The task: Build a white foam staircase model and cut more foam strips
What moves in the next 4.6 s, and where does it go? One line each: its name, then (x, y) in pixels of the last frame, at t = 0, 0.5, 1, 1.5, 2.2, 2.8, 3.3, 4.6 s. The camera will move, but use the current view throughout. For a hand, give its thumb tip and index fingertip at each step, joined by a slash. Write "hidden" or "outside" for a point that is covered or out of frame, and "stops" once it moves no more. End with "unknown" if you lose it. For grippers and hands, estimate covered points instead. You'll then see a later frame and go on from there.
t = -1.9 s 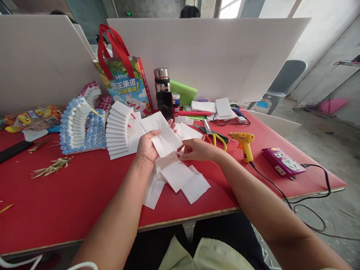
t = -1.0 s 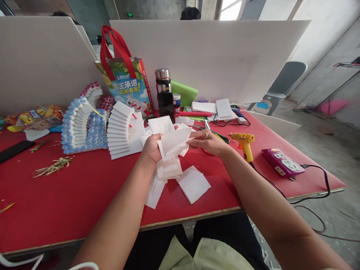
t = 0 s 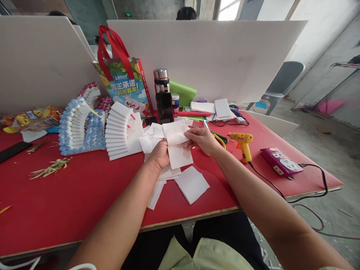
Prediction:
stack of white paper sheets: (179, 151) (165, 137) (157, 133) (168, 138) (174, 144) (178, 145) (171, 140) (173, 144)
white paper sheet: (187, 135) (187, 135) (183, 132) (200, 118) (179, 138) (180, 143) hidden hidden
white paper sheet: (192, 184) (192, 184) (192, 184) (192, 184) (192, 184) (192, 184) (192, 184) (173, 140)
left hand: (179, 139)/(186, 132) (159, 125)/(172, 123) (149, 123)/(157, 115) (166, 127)/(175, 124) (172, 130)/(181, 130) (167, 127)/(182, 129) (168, 130)/(176, 128) (158, 124)/(177, 127)
right hand: (184, 134)/(184, 138) (194, 128)/(191, 143) (177, 152)/(178, 141) (201, 121)/(196, 124) (185, 133)/(184, 126) (183, 137)/(180, 136) (188, 165)/(203, 162) (179, 133)/(181, 134)

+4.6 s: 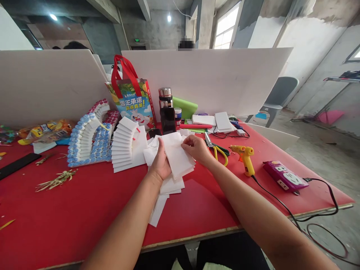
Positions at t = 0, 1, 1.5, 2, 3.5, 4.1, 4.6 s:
stack of white paper sheets: (177, 157) (158, 141) (159, 143) (170, 152) (175, 155) (185, 167) (186, 168)
white paper sheet: (172, 184) (169, 182) (171, 182) (187, 149) (185, 137) (183, 165) (186, 168)
left hand: (163, 138)/(181, 140) (154, 134)/(163, 131) (155, 136)/(164, 132) (167, 142)/(173, 141) (170, 143)/(176, 141) (186, 152)/(195, 154) (185, 149)/(195, 155)
right hand: (182, 146)/(184, 146) (175, 181)/(166, 185) (173, 182)/(169, 185) (189, 141)/(188, 137) (198, 133)/(202, 131) (188, 150)/(187, 148) (189, 152)/(189, 151)

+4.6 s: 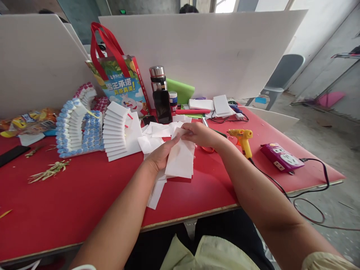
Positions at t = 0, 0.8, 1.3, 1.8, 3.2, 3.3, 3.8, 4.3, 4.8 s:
stack of white paper sheets: (181, 154) (160, 133) (159, 132) (159, 132) (177, 144) (177, 144) (172, 141) (172, 141) (178, 147)
white paper sheet: (166, 169) (166, 169) (164, 163) (179, 125) (177, 142) (177, 142) hidden hidden hidden
white paper sheet: hidden hidden hidden (183, 148) (205, 161) (205, 161) (205, 161) (201, 142) (180, 141)
left hand: (180, 135)/(190, 140) (154, 123)/(162, 116) (152, 123)/(162, 117) (160, 124)/(162, 119) (162, 125)/(180, 127) (160, 124)/(180, 126) (171, 131)/(179, 128) (170, 130)/(178, 129) (176, 131)/(183, 130)
right hand: (185, 137)/(184, 137) (177, 176)/(167, 166) (179, 167)/(178, 165) (188, 118)/(189, 119) (180, 130)/(185, 132) (180, 129)/(186, 132) (189, 126)/(200, 130) (194, 135)/(194, 131) (183, 134)/(177, 125)

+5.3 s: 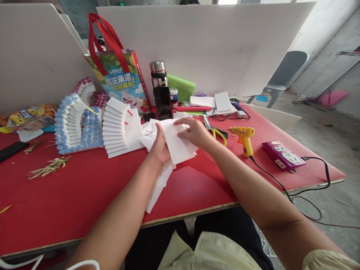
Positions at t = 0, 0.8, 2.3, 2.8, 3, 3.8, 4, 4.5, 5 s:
stack of white paper sheets: (177, 142) (161, 131) (155, 130) (158, 132) (159, 133) (175, 139) (176, 139) (168, 137) (167, 136)
white paper sheet: (157, 189) (157, 189) (190, 138) (189, 138) (189, 137) (175, 135) (176, 137) hidden hidden
left hand: (157, 122)/(182, 122) (155, 119)/(169, 117) (144, 118)/(156, 116) (149, 119)/(160, 118) (150, 120)/(161, 119) (155, 121)/(180, 122) (167, 124)/(179, 126) (162, 125)/(171, 123) (161, 124)/(171, 123)
right hand: (181, 135)/(174, 126) (179, 139)/(173, 140) (190, 124)/(191, 129) (188, 135)/(191, 133) (192, 127)/(194, 127) (178, 128)/(180, 129) (178, 130)/(180, 131) (206, 119)/(204, 119) (188, 136)/(185, 125)

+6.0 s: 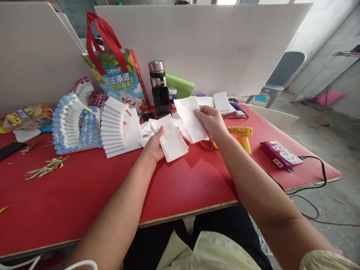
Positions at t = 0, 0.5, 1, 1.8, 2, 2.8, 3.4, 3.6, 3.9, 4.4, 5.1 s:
stack of white paper sheets: (170, 138) (175, 140) (171, 138) (170, 138) (172, 141) (172, 143) (176, 141) (176, 141) (177, 141) (161, 131) (142, 125)
white paper sheet: (191, 119) (175, 137) hidden hidden hidden hidden hidden hidden hidden hidden hidden
white paper sheet: hidden hidden (189, 130) (192, 128) (187, 124) (181, 127) (179, 135) (178, 135) (179, 135) (162, 130) hidden
bunch of creased white paper: (146, 133) (146, 133) (146, 133) (146, 133) (146, 133) (146, 133) (146, 133) (146, 133) (146, 133) (162, 118) (174, 107)
left hand: (165, 126)/(174, 126) (155, 121)/(178, 122) (165, 126)/(174, 125) (163, 126)/(173, 126) (167, 127)/(175, 127) (166, 128)/(172, 127) (168, 127)/(175, 129) (166, 125)/(176, 129) (165, 122)/(180, 128) (151, 119)/(160, 115) (128, 116)/(135, 106)
right hand: (194, 112)/(194, 115) (178, 128)/(179, 130) (193, 118)/(191, 120) (195, 121)/(197, 120) (190, 119)/(190, 113) (188, 119)/(190, 120) (171, 134)/(169, 135) (171, 134)/(169, 136) (170, 136)/(169, 139) (177, 121)/(176, 114) (163, 129)/(162, 130)

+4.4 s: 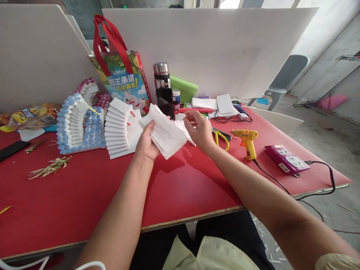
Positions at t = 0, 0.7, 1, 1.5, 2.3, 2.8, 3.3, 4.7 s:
stack of white paper sheets: (165, 133) (147, 126) (147, 127) (183, 151) (183, 153) (176, 142) (174, 140) (175, 139)
bunch of creased white paper: (167, 121) (178, 109) (182, 105) (191, 132) stops
white paper sheet: hidden hidden hidden hidden (162, 117) (169, 125) (170, 134) (174, 137)
left hand: (155, 120)/(164, 116) (133, 117)/(140, 107) (133, 116)/(137, 106) (185, 140)/(190, 139) (181, 140)/(186, 138) (169, 129)/(174, 124) (169, 130)/(175, 125) (172, 131)/(175, 128)
right hand: (182, 122)/(181, 115) (166, 130)/(165, 131) (187, 112)/(187, 113) (195, 120)/(194, 117) (175, 112)/(174, 112) (185, 122)/(190, 132) (181, 138)/(180, 128) (185, 129)/(182, 129)

